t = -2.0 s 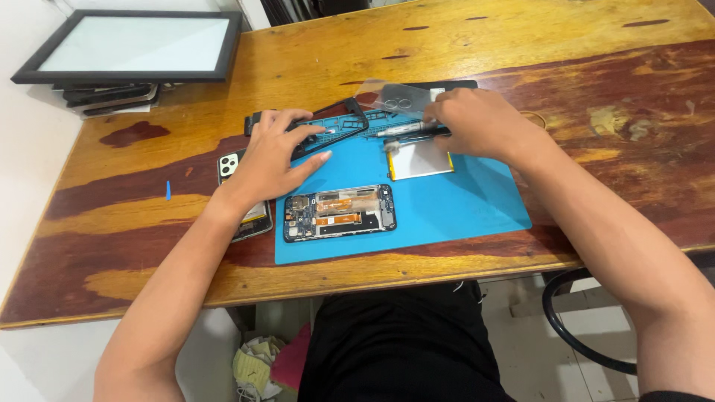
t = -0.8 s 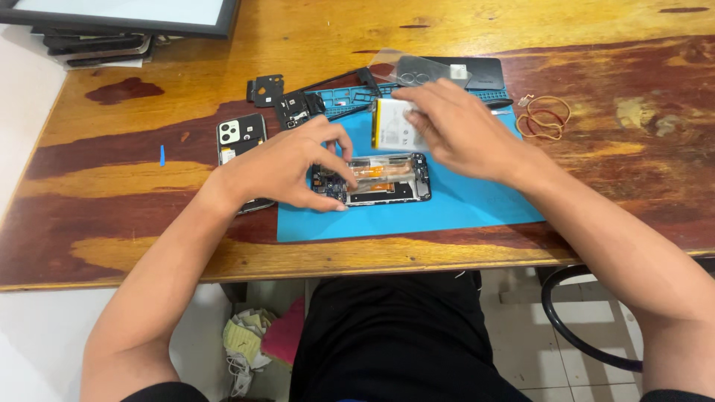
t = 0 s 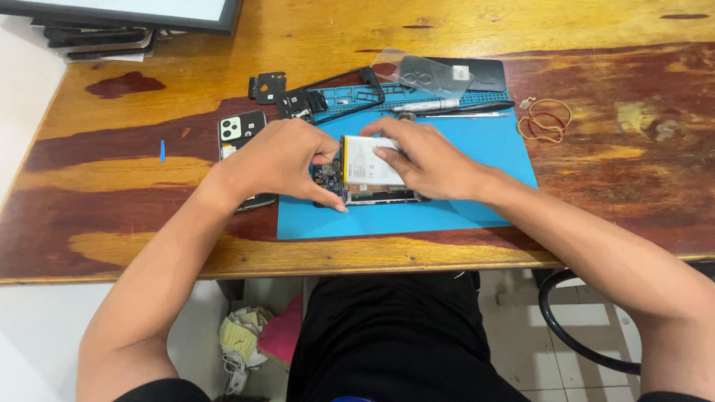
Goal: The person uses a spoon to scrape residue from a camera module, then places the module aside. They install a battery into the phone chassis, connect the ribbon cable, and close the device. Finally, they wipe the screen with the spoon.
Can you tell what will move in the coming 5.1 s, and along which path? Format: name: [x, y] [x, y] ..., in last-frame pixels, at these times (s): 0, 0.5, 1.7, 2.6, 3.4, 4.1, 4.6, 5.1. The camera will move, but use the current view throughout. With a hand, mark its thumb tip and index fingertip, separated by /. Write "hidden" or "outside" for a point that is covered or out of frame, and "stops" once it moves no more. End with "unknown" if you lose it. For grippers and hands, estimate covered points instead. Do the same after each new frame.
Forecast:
white battery with yellow edges: [375, 161] [384, 171] [390, 194] [386, 179] [394, 183] [407, 173] [405, 173] [401, 175]
open phone chassis with exposed circuit board: [369, 188] [373, 179] [376, 184] [377, 182] [382, 183] [399, 175] [396, 175] [388, 179]
left hand: [340, 213]/[297, 161] [343, 214]/[359, 144] [350, 229]/[361, 168] [345, 219]/[350, 160] [352, 216]/[365, 160] [376, 210]/[372, 160] [367, 218]/[378, 167] [366, 234]/[382, 175]
right hand: [376, 153]/[359, 133] [382, 159]/[369, 146] [398, 213]/[384, 197] [398, 182]/[378, 153] [404, 191]/[386, 158] [436, 202]/[404, 159] [447, 206]/[430, 171] [446, 196]/[436, 157]

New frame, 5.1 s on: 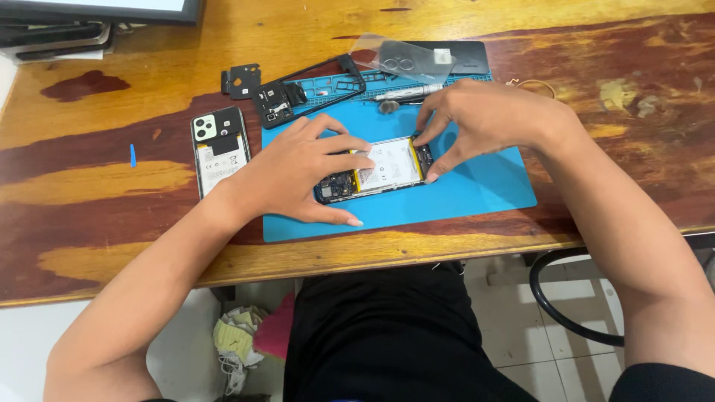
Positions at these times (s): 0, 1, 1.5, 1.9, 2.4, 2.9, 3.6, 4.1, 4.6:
left hand: [355, 228]/[367, 166] [326, 204]/[328, 157] [339, 216]/[337, 168] [341, 213]/[335, 166] [345, 217]/[330, 168] [357, 217]/[341, 175] [341, 207]/[329, 173] [342, 206]/[329, 173] [341, 208]/[338, 166]
right hand: [434, 183]/[422, 144] [422, 186]/[413, 154] [408, 200]/[441, 148] [408, 198]/[437, 146] [404, 199]/[433, 145] [401, 197]/[429, 146] [374, 211]/[356, 168] [375, 205]/[355, 166] [379, 205]/[364, 163]

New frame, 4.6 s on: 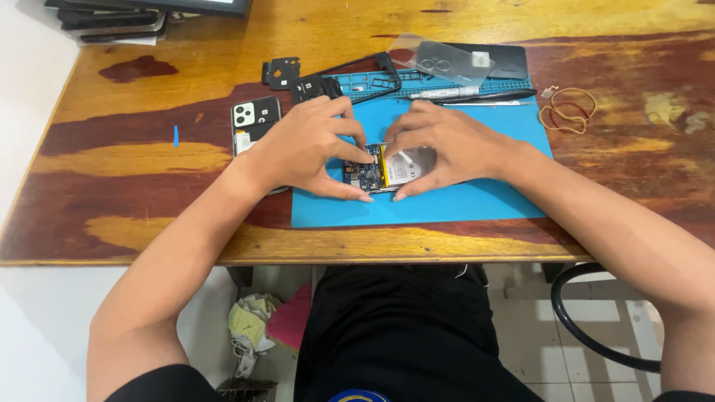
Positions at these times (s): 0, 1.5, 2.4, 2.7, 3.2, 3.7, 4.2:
left hand: [365, 204]/[365, 162] [352, 207]/[343, 172] [358, 204]/[343, 171] [359, 207]/[344, 172] [365, 205]/[358, 163] [366, 202]/[359, 162] [367, 200]/[364, 158]
right hand: [402, 204]/[391, 162] [399, 203]/[384, 163] [391, 202]/[378, 164] [392, 201]/[382, 168] [394, 200]/[382, 170] [385, 204]/[378, 173] [404, 202]/[390, 174]

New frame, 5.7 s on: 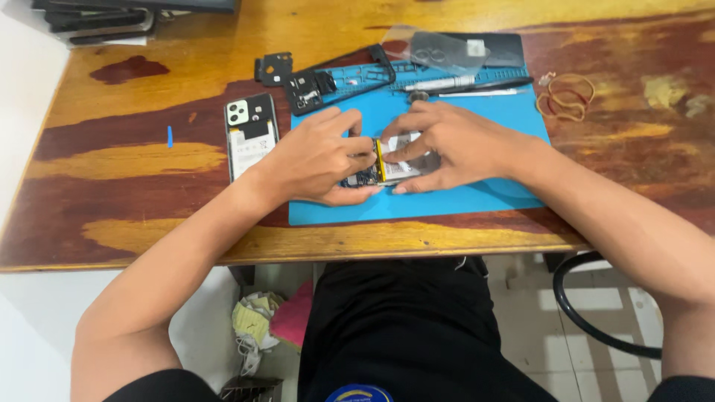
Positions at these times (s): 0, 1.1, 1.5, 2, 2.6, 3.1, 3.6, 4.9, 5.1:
right hand: [405, 198]/[388, 163] [400, 202]/[386, 166] [451, 180]/[457, 138] [443, 194]/[441, 148] stops

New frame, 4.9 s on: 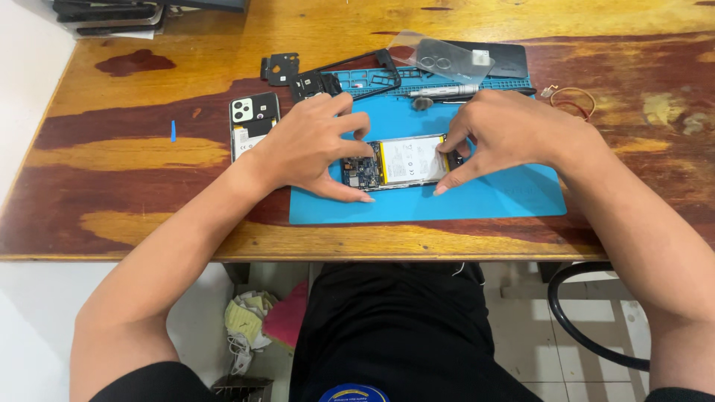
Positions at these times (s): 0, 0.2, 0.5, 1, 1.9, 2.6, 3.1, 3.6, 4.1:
black plastic phone midframe: [345, 78] [345, 78] [345, 78] [345, 78] [340, 80] [407, 154] [398, 165] stops
left hand: [369, 202]/[359, 156] [370, 201]/[362, 156] [375, 192]/[366, 153] [287, 98]/[249, 86] [316, 114]/[309, 60] [372, 184]/[373, 128] [360, 209]/[381, 133] stops
right hand: [443, 201]/[446, 151] [439, 200]/[443, 150] [443, 198]/[447, 151] [439, 197]/[444, 149] [435, 180]/[445, 141] [440, 199]/[426, 116] [433, 206]/[416, 135] [441, 199]/[424, 133] [438, 199]/[419, 133]

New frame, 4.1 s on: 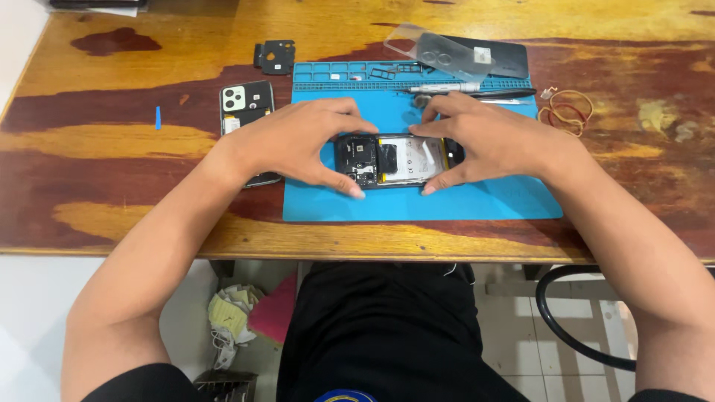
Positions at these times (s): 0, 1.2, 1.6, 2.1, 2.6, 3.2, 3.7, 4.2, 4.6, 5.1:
white battery with yellow edges: [412, 159] [412, 159] [412, 159] [412, 159] [407, 133] [398, 78] [398, 77] [396, 80] [407, 106] [420, 81]
open phone chassis with exposed circuit board: [400, 161] [396, 162] [394, 162] [392, 157] [385, 135] [375, 83] [373, 84] [372, 87] [382, 111] [390, 84]
black plastic phone midframe: [399, 161] [397, 162] [395, 161] [393, 156] [386, 135] [377, 83] [375, 84] [373, 87] [384, 111] [393, 83]
left hand: [353, 203]/[374, 133] [350, 204]/[369, 132] [351, 202]/[371, 130] [352, 203]/[360, 128] [355, 151]/[347, 139] [343, 92]/[346, 86] [362, 115]/[359, 71] [342, 77]/[348, 62] [349, 91]/[356, 78] [363, 121]/[344, 69]
right hand: [431, 197]/[414, 129] [454, 191]/[433, 131] [452, 195]/[433, 126] [447, 190]/[432, 121] [438, 147]/[419, 106] [437, 81]/[418, 55] [442, 67]/[421, 50] [443, 65]/[421, 61] [436, 63]/[425, 92] [408, 123]/[437, 61]

